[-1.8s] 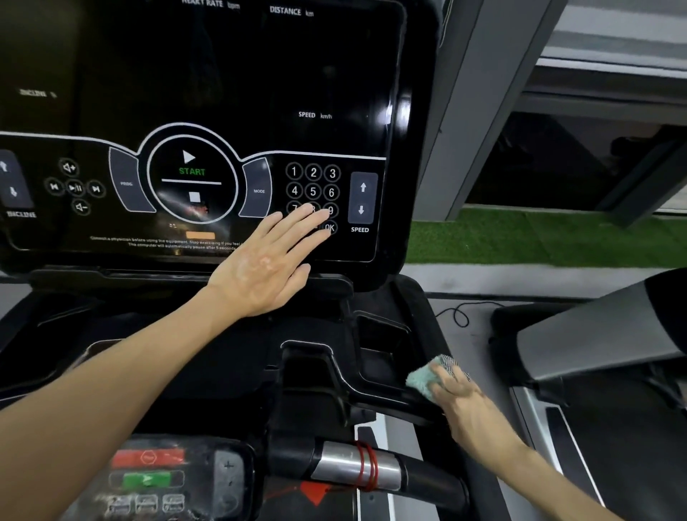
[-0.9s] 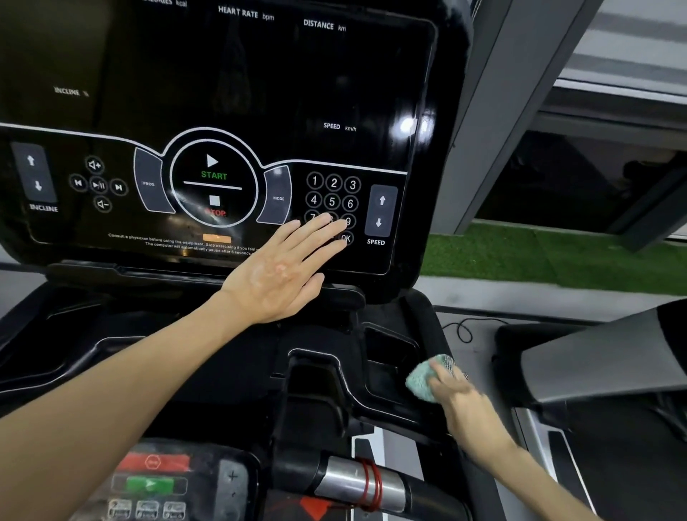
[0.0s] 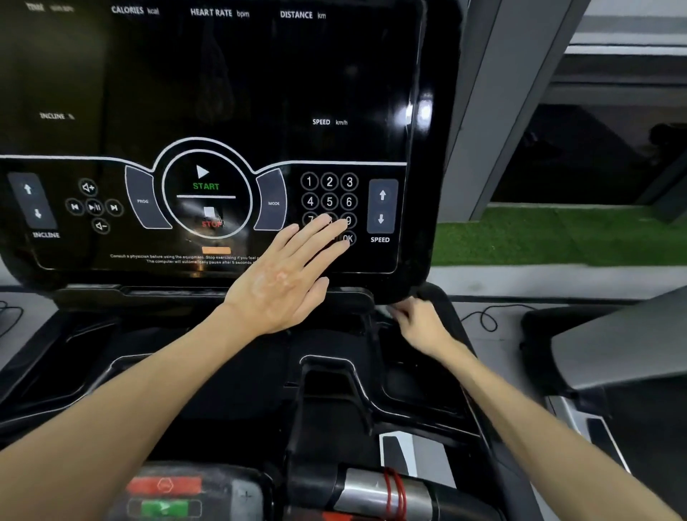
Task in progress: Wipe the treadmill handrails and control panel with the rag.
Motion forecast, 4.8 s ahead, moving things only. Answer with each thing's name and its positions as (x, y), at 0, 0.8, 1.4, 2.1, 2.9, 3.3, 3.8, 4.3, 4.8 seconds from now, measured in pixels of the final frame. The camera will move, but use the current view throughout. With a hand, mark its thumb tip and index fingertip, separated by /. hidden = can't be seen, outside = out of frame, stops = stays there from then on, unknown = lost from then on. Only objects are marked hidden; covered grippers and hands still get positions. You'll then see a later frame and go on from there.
light green rag: (391, 310) (377, 315) (372, 313) (381, 307) (389, 301) (386, 305) (383, 310) (378, 316) (367, 343)
left hand: (321, 275)/(339, 236) (369, 252)/(376, 200) (373, 253)/(377, 200) (368, 253)/(375, 199) (367, 255)/(374, 200) (367, 256)/(376, 201) (364, 257)/(375, 202) (365, 255)/(377, 202) (369, 257)/(378, 201)
right hand: (393, 312)/(389, 318) (382, 323)/(370, 321) (380, 321)/(370, 316) (390, 291)/(387, 296) (398, 297)/(391, 303) (388, 287)/(382, 295) (369, 298)/(365, 305) (381, 309)/(378, 321) (382, 355)/(367, 335)

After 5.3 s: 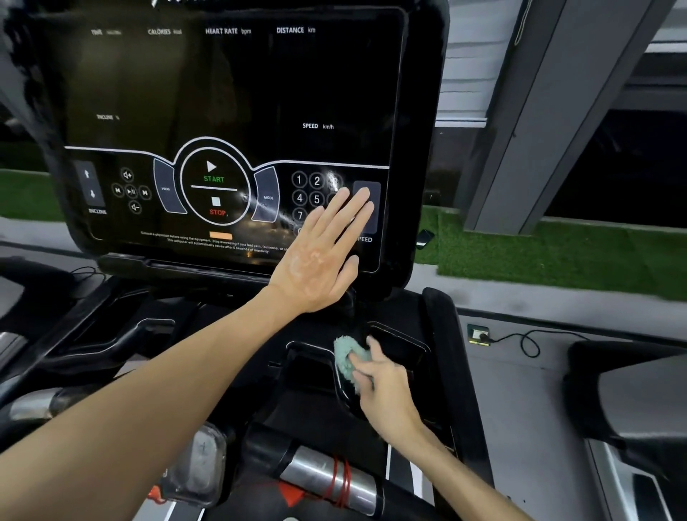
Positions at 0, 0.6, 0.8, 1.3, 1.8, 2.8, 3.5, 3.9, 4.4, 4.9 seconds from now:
light green rag: (348, 357) (324, 359) (339, 398) (449, 397) (428, 296) (429, 309) (417, 296) (418, 304) (426, 307) (446, 401)
right hand: (359, 368)/(350, 347) (348, 378)/(325, 359) (370, 409)/(340, 397) (484, 458)/(446, 404) (447, 307)/(428, 295) (435, 322)/(428, 304) (426, 309)/(423, 305) (425, 315)/(421, 308) (439, 319)/(430, 300) (461, 420)/(446, 390)

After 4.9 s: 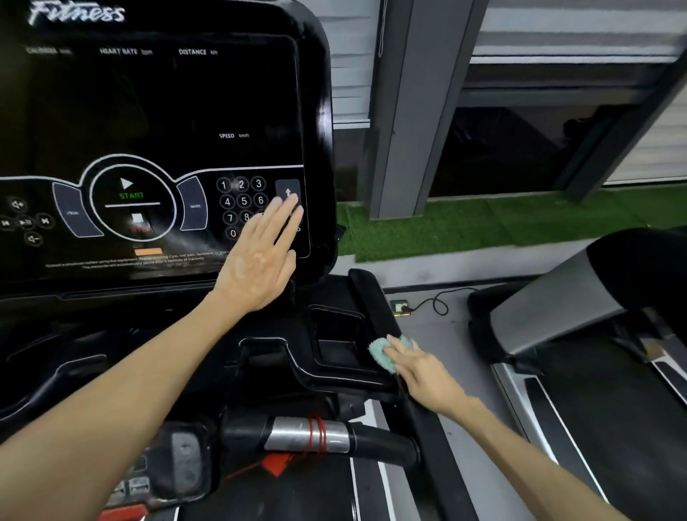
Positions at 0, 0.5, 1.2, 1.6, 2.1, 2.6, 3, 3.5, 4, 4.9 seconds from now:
light green rag: (385, 352) (403, 389) (404, 400) (394, 374) (393, 367) (377, 420) (387, 447) (388, 451) (388, 452) (354, 436)
left hand: (290, 250)/(294, 208) (294, 263)/(308, 222) stops
right hand: (400, 363)/(383, 344) (416, 408)/(401, 387) (421, 417)/(401, 402) (416, 393)/(394, 375) (413, 384)/(392, 366) (392, 434)/(382, 406) (384, 461)/(388, 413) (399, 478)/(391, 415) (396, 465)/(392, 430) (356, 439)/(347, 415)

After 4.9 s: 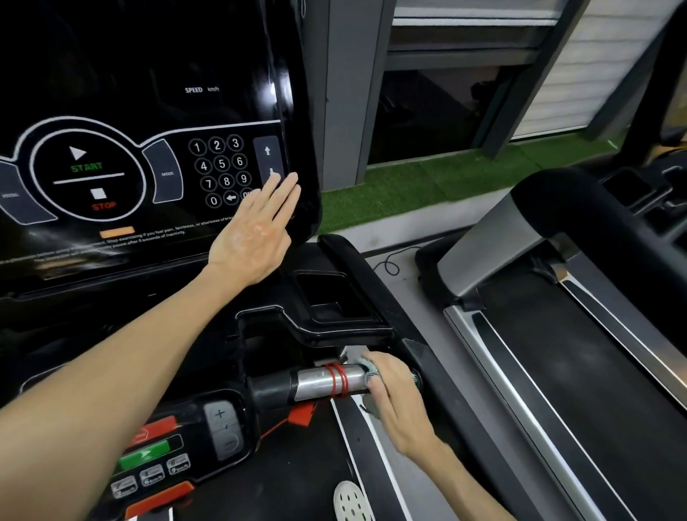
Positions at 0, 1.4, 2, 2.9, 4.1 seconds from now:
light green rag: (370, 372) (353, 364) (306, 376) (297, 389) (278, 387)
left hand: (280, 228)/(290, 183) (280, 229)/(290, 185) (210, 322)/(218, 291) (182, 469)/(128, 410) (207, 495)/(135, 406)
right hand: (374, 372)/(359, 357) (367, 360)/(347, 368) (315, 362)/(301, 375) (302, 400)/(290, 373) (288, 399)/(267, 382)

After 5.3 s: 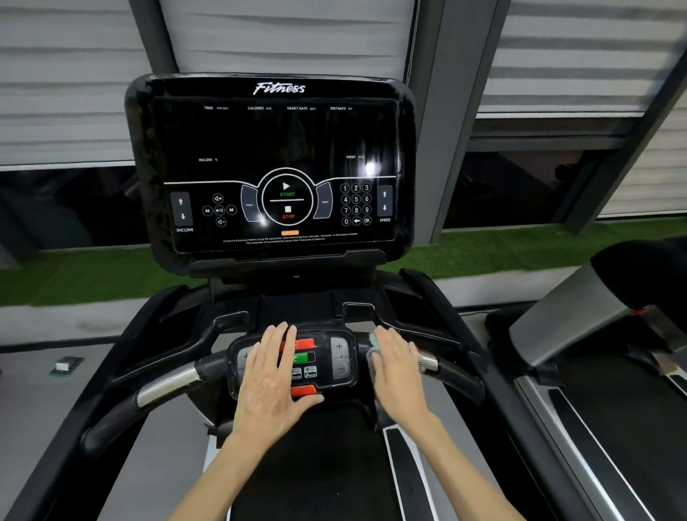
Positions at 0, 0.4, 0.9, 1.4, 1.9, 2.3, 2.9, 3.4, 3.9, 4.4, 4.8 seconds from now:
light green rag: (375, 344) (399, 358) (394, 351) (363, 349) (410, 361) (446, 385) (441, 375) (470, 398) (480, 399) (482, 402) (454, 382)
left hand: (320, 406)/(289, 331) (324, 394)/(290, 330) (323, 388)/(290, 328) stops
right hand: (378, 351)/(370, 335) (407, 352)/(396, 344) (404, 347)/(390, 347) (369, 360)/(362, 332) (421, 351)/(404, 342) (463, 364)/(445, 361) (457, 359)/(442, 356) (476, 382)/(459, 372) (496, 408)/(478, 380) (494, 414)/(477, 379) (471, 366)/(458, 358)

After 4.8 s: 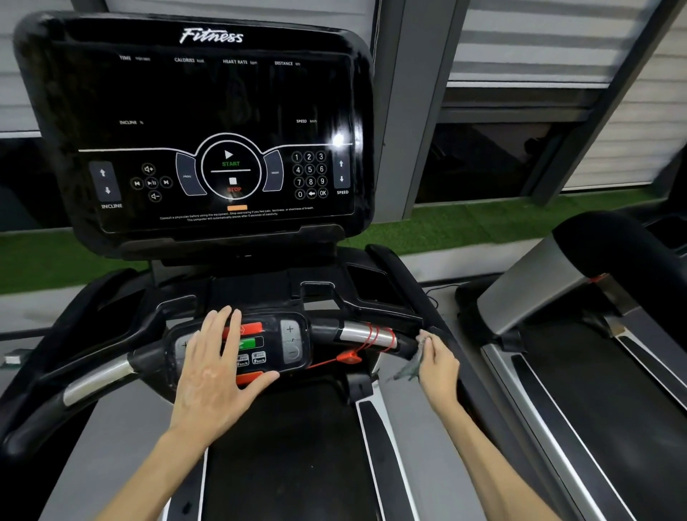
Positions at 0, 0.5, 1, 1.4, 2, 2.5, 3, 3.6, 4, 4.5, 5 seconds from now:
light green rag: (414, 359) (404, 352) (340, 319) (364, 341) (334, 344) (330, 340) (395, 353) (388, 348) (410, 347) (312, 282) (259, 295)
left hand: (276, 371)/(236, 316) (278, 369)/(237, 315) (274, 376)/(235, 313) (274, 375)/(235, 314) (275, 374)/(234, 313) (273, 374)/(234, 312) (274, 375)/(234, 313) (275, 375)/(232, 311) (278, 373)/(232, 310) (271, 321)/(241, 276) (235, 267)/(238, 274)
right hand: (431, 342)/(418, 334) (414, 340)/(407, 330) (320, 313)/(307, 330) (378, 321)/(368, 323) (343, 331)/(331, 318) (343, 327)/(330, 321) (417, 374)/(397, 329) (394, 362)/(386, 327) (423, 357)/(406, 354) (315, 282)/(305, 269) (273, 280)/(261, 275)

